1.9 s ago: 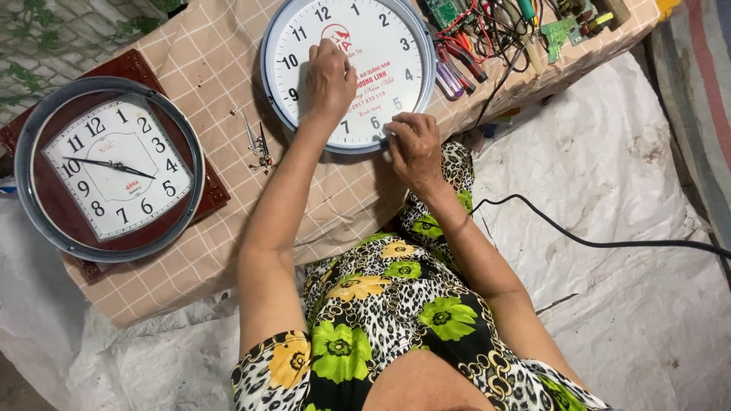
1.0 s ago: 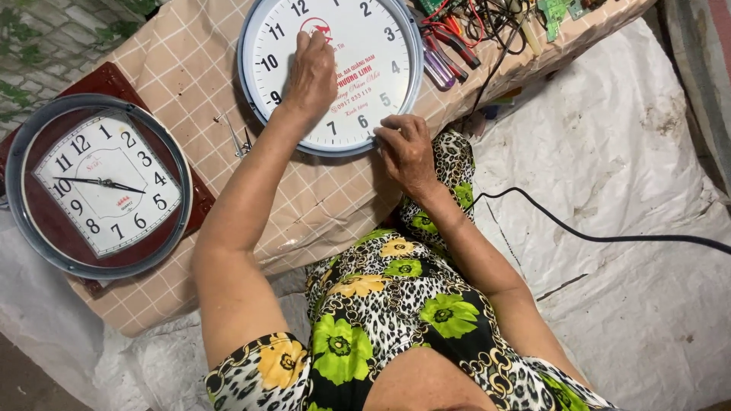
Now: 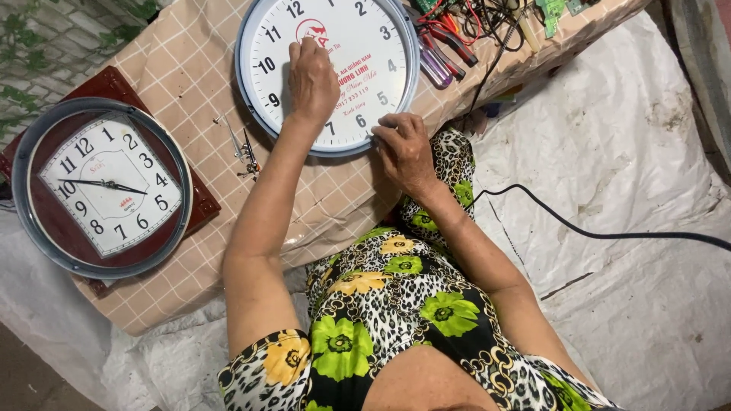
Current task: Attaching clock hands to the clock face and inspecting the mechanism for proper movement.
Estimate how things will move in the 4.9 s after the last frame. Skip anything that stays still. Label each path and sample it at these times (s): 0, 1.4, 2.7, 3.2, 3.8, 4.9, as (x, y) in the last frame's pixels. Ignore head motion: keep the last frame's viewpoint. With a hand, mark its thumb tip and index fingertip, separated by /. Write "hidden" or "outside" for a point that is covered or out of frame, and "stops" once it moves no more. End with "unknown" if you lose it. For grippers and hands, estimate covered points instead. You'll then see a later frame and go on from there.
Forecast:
red and black handled pliers: (448, 46) (448, 46) (448, 46) (442, 39) (448, 47) (386, 56)
left hand: (323, 60)/(330, 66) (331, 71)/(330, 68) (293, 123)/(295, 116) (295, 159)/(297, 156) (366, 150)/(357, 125) (409, 110)/(408, 90)
right hand: (376, 138)/(375, 129) (376, 140)/(376, 131) (473, 68)/(470, 55) (460, 52)/(461, 46) (479, 50)/(478, 35) (444, 61)/(438, 43)

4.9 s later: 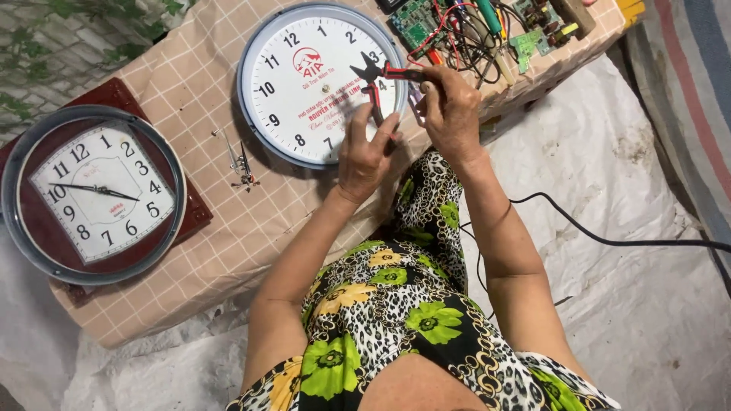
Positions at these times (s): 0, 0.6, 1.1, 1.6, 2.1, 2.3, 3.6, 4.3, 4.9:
red and black handled pliers: (377, 80) (312, 79) (312, 77) (310, 77) (316, 73) (321, 71) (309, 59) (309, 75) (310, 74)
left hand: (397, 130)/(396, 111) (296, 69)/(294, 62) (296, 61)/(293, 49) (296, 60)/(290, 47) (321, 67)/(279, 22) (321, 64)/(277, 23) (312, 64)/(308, 29) (301, 65)/(294, 56) (298, 66)/(292, 61)
right hand: (430, 85)/(424, 69) (348, 62)/(350, 68) (328, 66)/(342, 73) (309, 63)/(335, 66) (317, 50)/(330, 60) (319, 53)/(332, 59) (323, 57)/(339, 63) (316, 44)/(332, 51) (323, 37)/(329, 38)

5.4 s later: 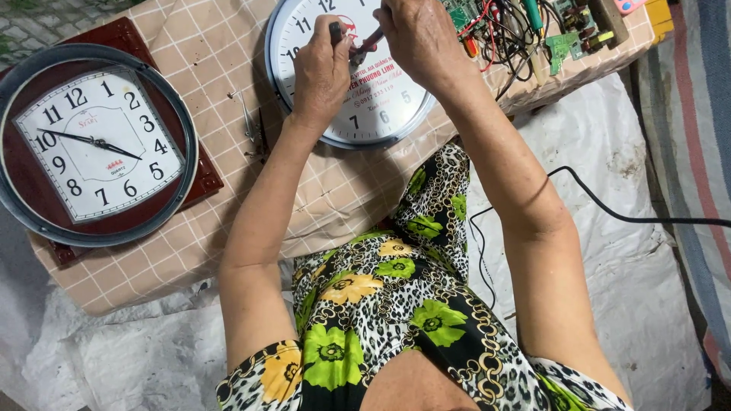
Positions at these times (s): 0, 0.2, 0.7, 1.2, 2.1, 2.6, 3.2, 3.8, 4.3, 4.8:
left hand: (348, 35)/(345, 29) (350, 34)/(346, 26) (357, 40)/(344, 4) (356, 26)/(353, 22) (349, 32)/(344, 22) (351, 38)/(346, 26) (353, 31)/(349, 16) (378, 62)/(346, 9) (370, 51)/(346, 7) (372, 53)/(359, 20)
right hand: (379, 12)/(385, 12) (379, 12)/(388, 15) (380, 19)/(385, 18) (367, 37)/(382, 48) (371, 52)/(378, 51) (383, 44)/(381, 40) (389, 42)/(388, 38) (375, 46)/(384, 40) (371, 50)/(379, 45) (371, 51)/(380, 47)

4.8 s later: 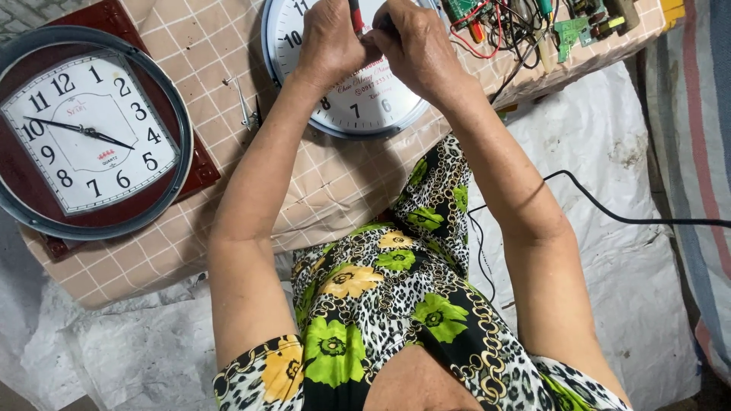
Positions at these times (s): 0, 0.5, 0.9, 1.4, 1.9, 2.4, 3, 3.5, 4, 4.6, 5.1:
red and black handled pliers: (360, 27) (367, 25) (374, 21) (362, 29) (357, 41) (359, 44) (359, 41) (360, 36) (361, 36) (432, 64) (565, 29)
left hand: (370, 36)/(356, 0) (371, 52)/(364, 20) (371, 54)/(368, 25) (356, 14)/(356, 6) (346, 34)/(340, 18) (347, 31)/(341, 14) (347, 22)/outside (352, 15)/(349, 13) (355, 10)/(355, 10) (438, 94)/(450, 82) (444, 127)/(466, 106)
right hand: (370, 34)/(379, 31) (370, 37)/(379, 34) (373, 33)/(383, 35) (386, 30)/(388, 24) (384, 29)/(383, 25) (387, 25)/(382, 20) (373, 33)/(381, 28) (380, 31)/(385, 28) (379, 34)/(387, 33) (438, 98)/(423, 89) (557, 49)/(556, 35)

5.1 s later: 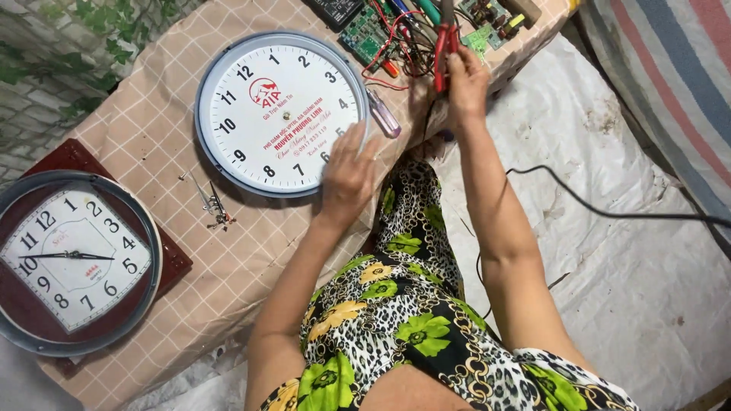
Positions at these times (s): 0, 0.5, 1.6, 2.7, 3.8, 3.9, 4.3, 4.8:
round blue-rimmed wall clock: (283, 114) (283, 114) (276, 110) (260, 79) (254, 115) (258, 119) (260, 124) (259, 125)
red and black handled pliers: (447, 38) (449, 2) (430, 20) stops
left hand: (371, 157)/(378, 135) (307, 195)/(277, 167) (268, 186)/(221, 171) (219, 153)/(217, 146) (192, 176)/(198, 151) (198, 173)/(200, 157) (202, 174)/(206, 154) (205, 180)/(197, 171)
right hand: (448, 56)/(443, 45) (459, 6)/outside (351, 119)/(353, 92) (332, 93)/(331, 80) (316, 133)/(320, 111) (334, 118)/(336, 113) (351, 126)/(343, 109) (351, 121)/(340, 104)

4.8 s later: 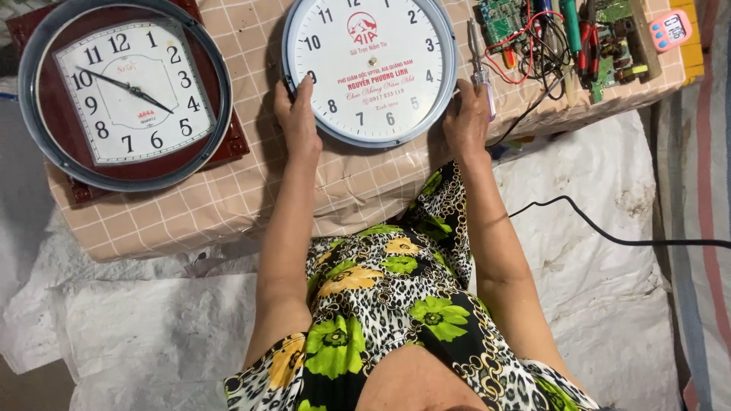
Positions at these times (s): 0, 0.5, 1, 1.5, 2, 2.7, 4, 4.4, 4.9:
round blue-rimmed wall clock: (369, 60) (370, 55) (371, 61) (371, 61) (371, 61) (371, 61) (371, 61) (379, 63) (401, 49)
left hand: (307, 81)/(296, 70) (310, 100)/(295, 72) (293, 105)/(265, 82) (276, 144)/(272, 128) (258, 154)/(255, 138) (211, 165)/(199, 153) (291, 118)/(289, 109) (321, 106)/(290, 75) (330, 69)/(311, 47)
right hand: (455, 102)/(456, 82) (465, 93)/(462, 81) (458, 88)/(458, 76) (464, 92)/(467, 84) (461, 99)/(461, 83) (452, 95)/(455, 77) (435, 108)/(434, 95) (440, 114)/(465, 83) (454, 105)/(474, 77)

